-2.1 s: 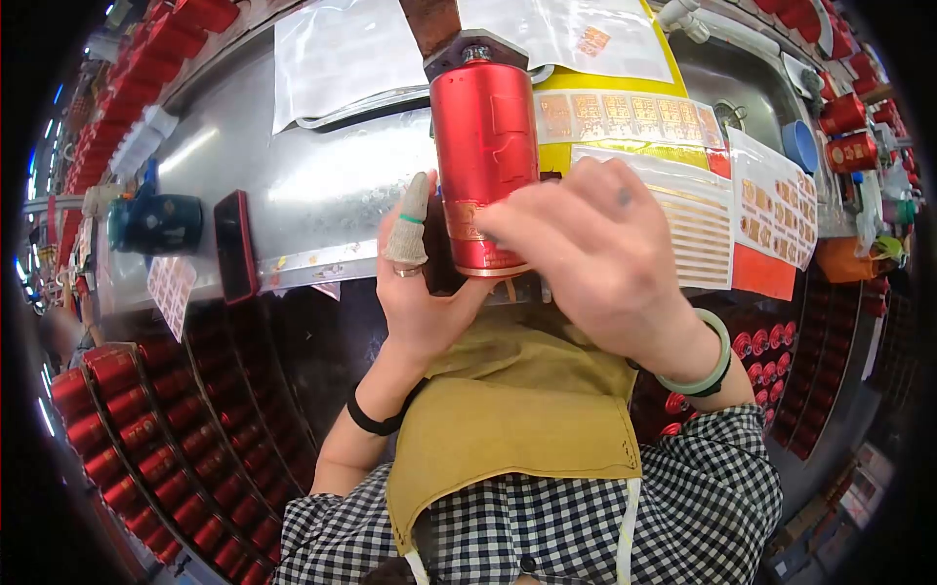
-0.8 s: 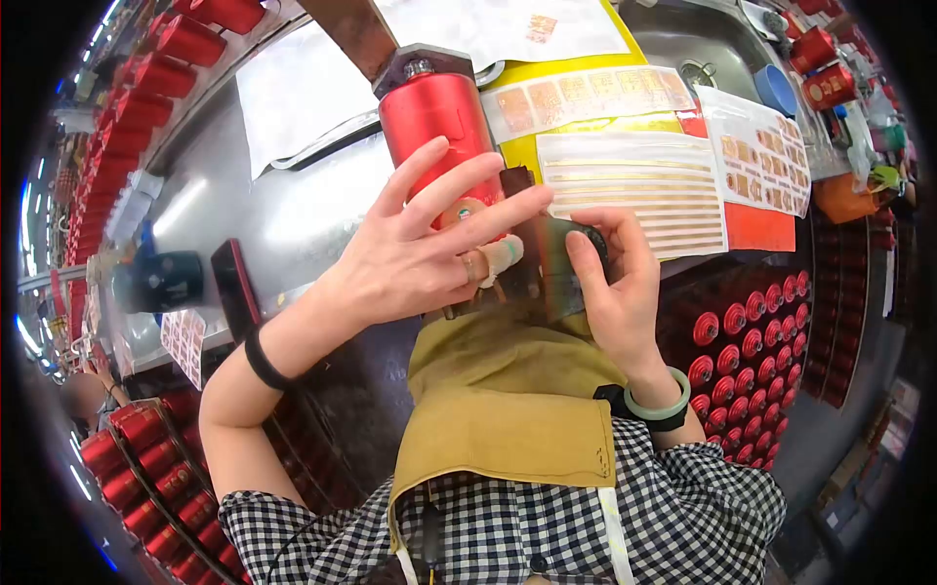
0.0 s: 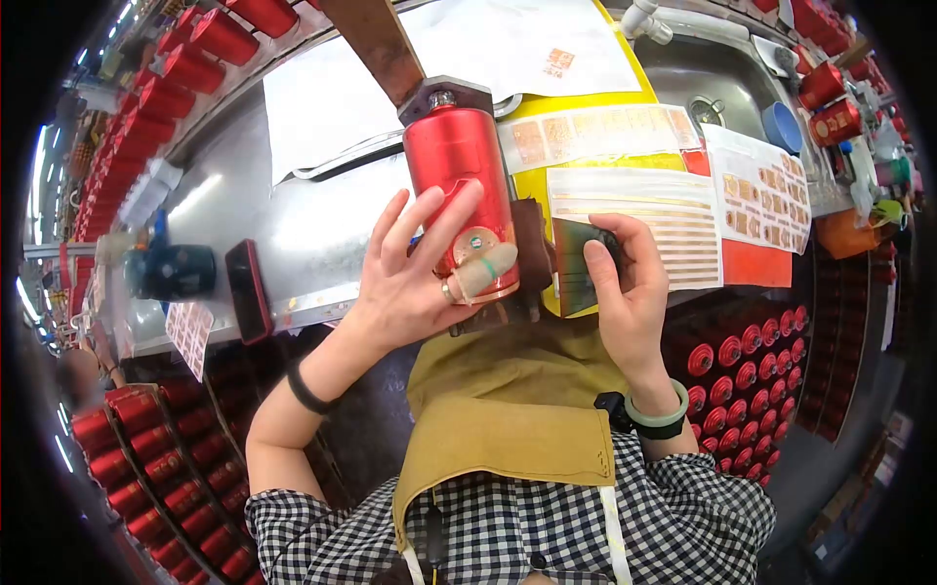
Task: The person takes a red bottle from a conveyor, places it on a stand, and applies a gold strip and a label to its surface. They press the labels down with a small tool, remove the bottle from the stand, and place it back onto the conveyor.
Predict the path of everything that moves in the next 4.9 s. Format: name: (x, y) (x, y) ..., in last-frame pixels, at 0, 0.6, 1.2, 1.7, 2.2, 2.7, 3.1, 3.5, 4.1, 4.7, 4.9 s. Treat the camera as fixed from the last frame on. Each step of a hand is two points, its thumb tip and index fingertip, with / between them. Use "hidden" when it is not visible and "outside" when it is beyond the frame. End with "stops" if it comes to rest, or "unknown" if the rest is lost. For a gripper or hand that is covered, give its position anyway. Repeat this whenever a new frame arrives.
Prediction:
dark flat scraper tool: (584, 263) (522, 302) (450, 343) (490, 185) (479, 236) (469, 286) (458, 338) (477, 293) (473, 153) (502, 234) (476, 331)
left hand: (487, 285)/(498, 253) (485, 283)/(410, 208) (487, 295)/(402, 199) (492, 284)/(398, 200) (495, 290)/(404, 201) (497, 283)/(403, 210) stops
right hand: (589, 248)/(593, 220) (515, 278)/(487, 264) (486, 332)/(457, 330) (527, 194)/(507, 186) (492, 299)/(464, 299) (508, 308)/(472, 303) (505, 315)/(467, 309) (509, 313)/(476, 310) (492, 156)/(479, 139) (534, 249)/(507, 244) (513, 324)/(487, 318)

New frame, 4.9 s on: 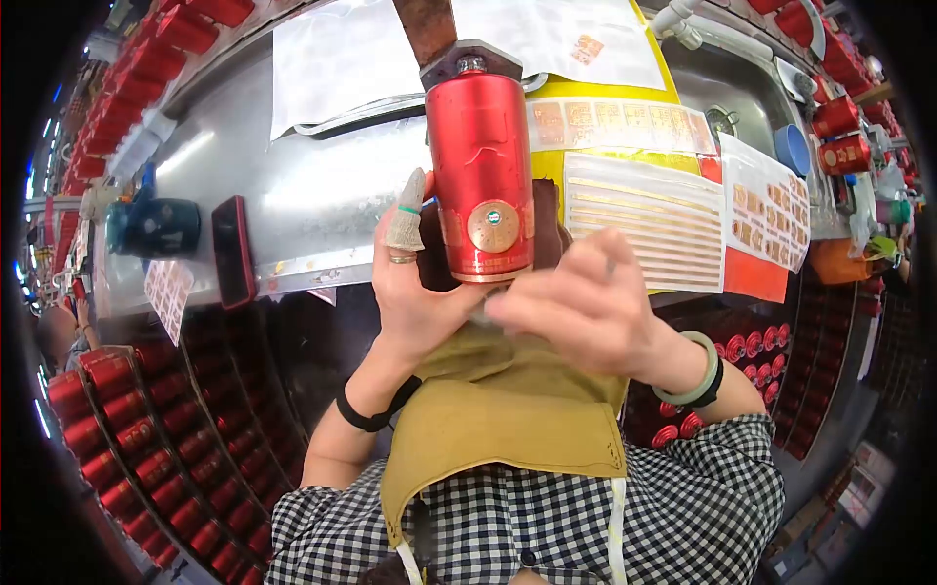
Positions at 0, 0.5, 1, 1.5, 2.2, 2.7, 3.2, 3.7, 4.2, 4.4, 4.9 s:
dark flat scraper tool: (490, 312) (490, 356) (610, 200) (446, 410) (842, 174) (779, 178) (755, 163) (704, 135) (569, 89) (547, 96) (544, 82)
gold decal with two large characters: hidden hidden hidden hidden hidden (757, 201) (732, 156) (705, 93) (494, 152) (487, 146) (485, 144)
left hand: (501, 263)/(427, 175) (495, 262)/(424, 177) (487, 260)/(502, 211) (497, 261)/(450, 183) (508, 270)/(441, 171) (499, 256)/(444, 169) (507, 261)/(447, 167) (502, 257)/(443, 166) (500, 261)/(426, 141) (504, 203)/(426, 97) (500, 155)/(456, 103)
right hand: (528, 307)/(506, 299) (530, 342)/(512, 341) (608, 204)/(615, 185) (478, 430)/(499, 413) (849, 167)/(841, 145) (757, 200)/(777, 180) (733, 135)/(731, 131) (707, 72)/(707, 70) (519, 89)/(510, 81) (496, 93)/(493, 83) (488, 89)/(482, 69)

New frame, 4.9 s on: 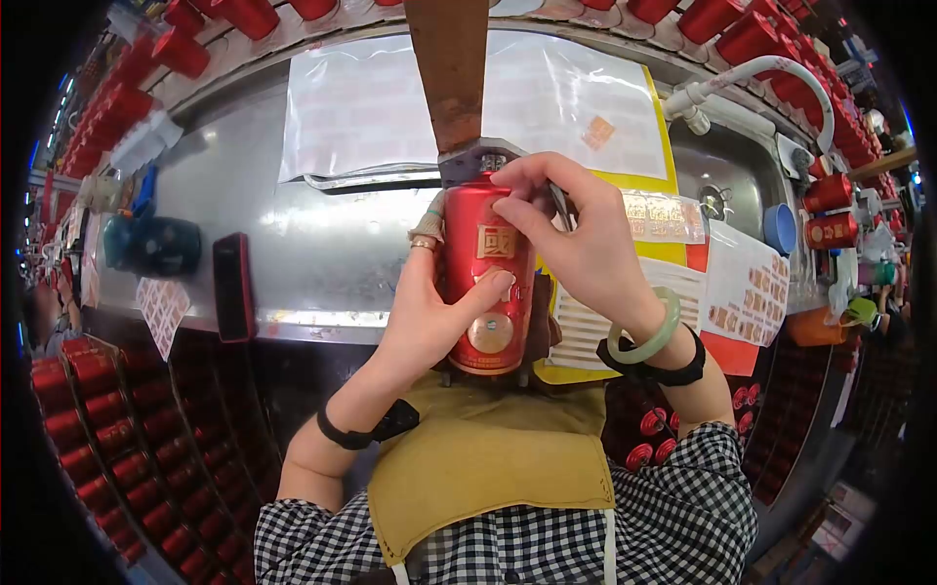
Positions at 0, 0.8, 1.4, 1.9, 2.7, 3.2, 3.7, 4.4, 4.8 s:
dark flat scraper tool: (559, 206) (555, 203) (564, 247) (562, 247) (562, 243) (565, 258) (566, 274) stops
left hand: (509, 273)/(472, 203) (504, 275)/(469, 201) (468, 228)/(447, 179) (475, 231)/(448, 178) (477, 230)/(452, 179) (497, 285)/(455, 201) (474, 267)/(449, 205) unknown
right hand: (507, 206)/(503, 183) (500, 207)/(501, 181) (505, 246)/(528, 198) (499, 249)/(529, 194) (503, 236)/(527, 186) (514, 257)/(534, 199) (517, 267)/(534, 212) (521, 274)/(537, 215) (528, 262)/(535, 214)

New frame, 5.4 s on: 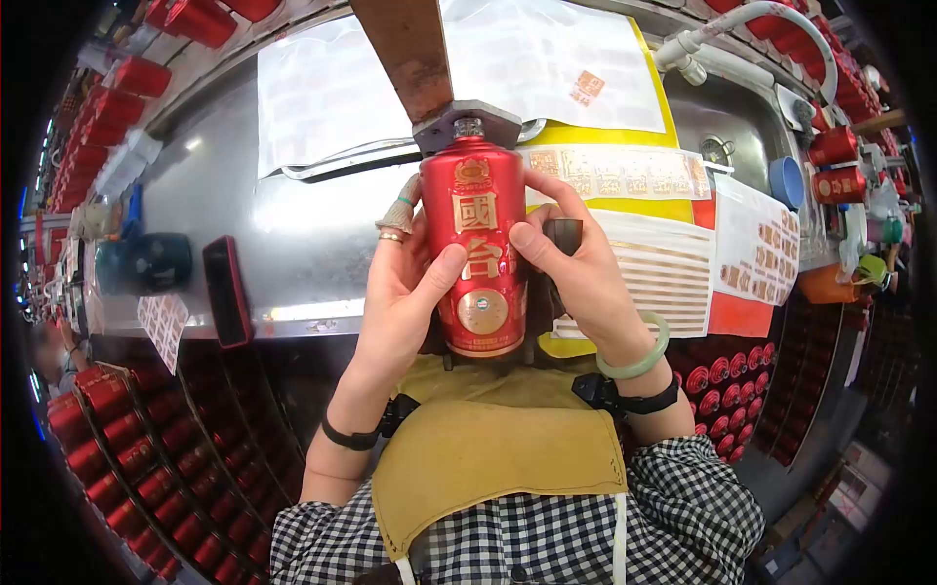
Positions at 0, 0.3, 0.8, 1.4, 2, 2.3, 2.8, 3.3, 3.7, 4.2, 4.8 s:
dark flat scraper tool: (562, 241) (551, 219) (518, 209) (433, 129) (583, 79) (589, 105) (421, 144) (473, 218) (572, 139) (616, 187) (623, 202)
left hand: (463, 243)/(425, 176) (462, 241)/(428, 175) (452, 197)/(419, 141) (332, 192)/(384, 163) (484, 263)/(495, 185) (464, 211)/(462, 144) (321, 197)/(391, 158) (398, 204)/(430, 178) (438, 224)/(430, 168) (495, 367)/(507, 267) (444, 325)/(462, 237)
right hand: (513, 235)/(523, 181) (561, 218)/(566, 163) (547, 194)/(515, 155) (492, 143)/(465, 129) (587, 72)/(589, 29) (594, 95)/(594, 52) (457, 161)/(442, 135) (520, 238)/(492, 233) (575, 149)/(582, 127) (617, 192)/(635, 170) (625, 202)/(645, 174)

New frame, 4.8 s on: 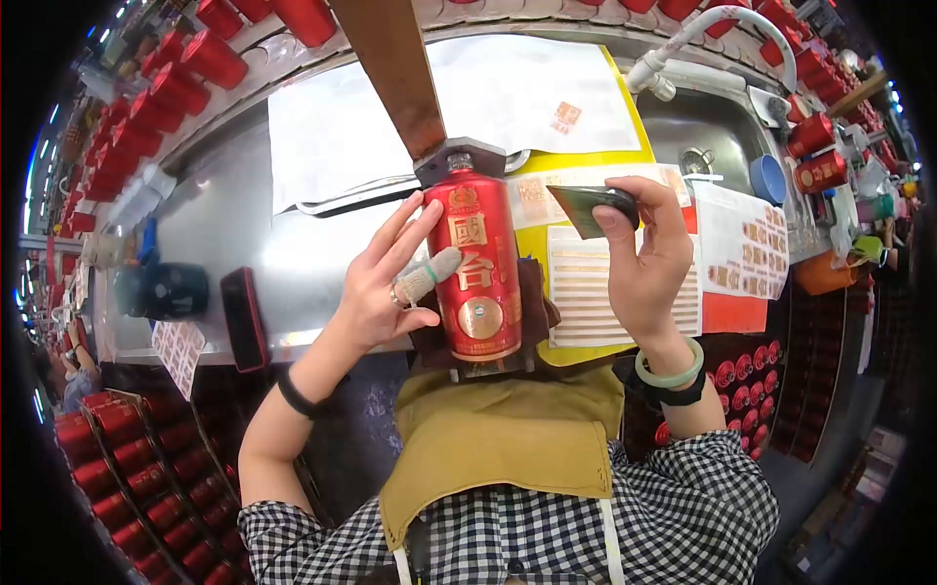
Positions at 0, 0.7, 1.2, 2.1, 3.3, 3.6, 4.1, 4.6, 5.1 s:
dark flat scraper tool: (593, 208) (510, 284) (455, 333) (488, 317) (479, 379) (487, 392) (501, 389) hidden hidden
gold decal with two large characters: (470, 241) (465, 236) (471, 241) (435, 253) (497, 230) hidden hidden hidden hidden
gold decal with square seal: hidden hidden hidden (679, 199) (679, 199) (679, 199) (679, 199) (674, 186) (677, 153)
left hand: (449, 329)/(461, 254) (328, 235)/(373, 160) (498, 350)/(422, 259) (493, 341)/(426, 264) (486, 332)/(420, 268) (485, 333)/(424, 271) (504, 344)/(424, 265) (504, 344)/(445, 267) (510, 344)/(411, 255)
right hand: (595, 208)/(609, 182) (461, 305)/(439, 292) (506, 324)/(481, 326) (536, 327)/(515, 311) (522, 382)/(500, 384) (531, 382)/(505, 385) (532, 373)/(518, 370) (686, 187)/(675, 172) (678, 152)/(687, 149)

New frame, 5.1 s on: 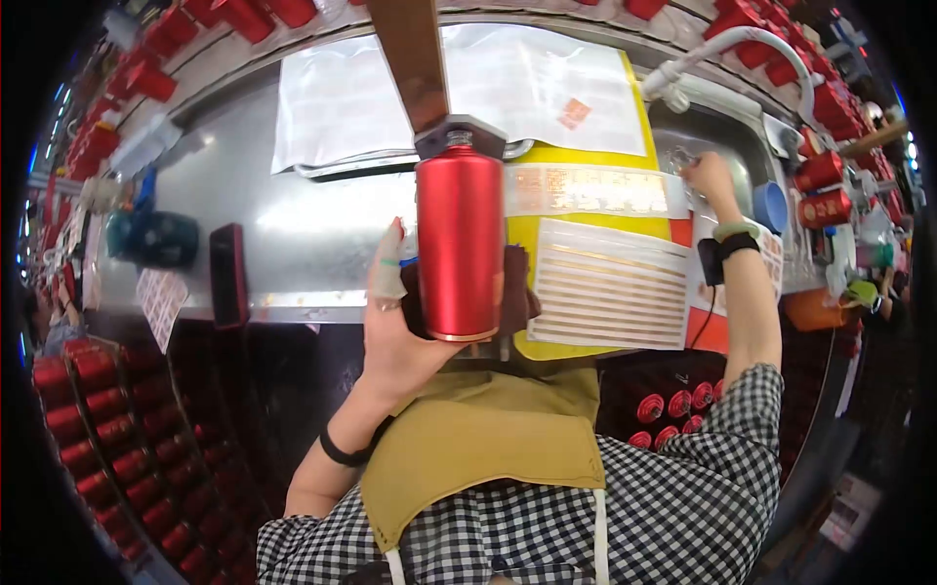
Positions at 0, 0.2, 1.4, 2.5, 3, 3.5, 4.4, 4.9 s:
dark flat scraper tool: hidden hidden (521, 200) (538, 221) (529, 216) (522, 213) (481, 308) (480, 310)
gold decal with square seal: (682, 167) (643, 138) (449, 223) stops
left hand: (488, 328)/(400, 224) (484, 328)/(413, 227) (459, 249)/(425, 179) (456, 269)/(413, 185) (454, 244)/(425, 182) (457, 251)/(422, 181) unknown
right hand: (684, 166)/(693, 164) (653, 140)/(660, 138) (459, 194)/(489, 177) (497, 175)/(502, 184) (471, 197)/(494, 185) (457, 208)/(490, 181) (484, 297)/(475, 266) (476, 298)/(470, 268)

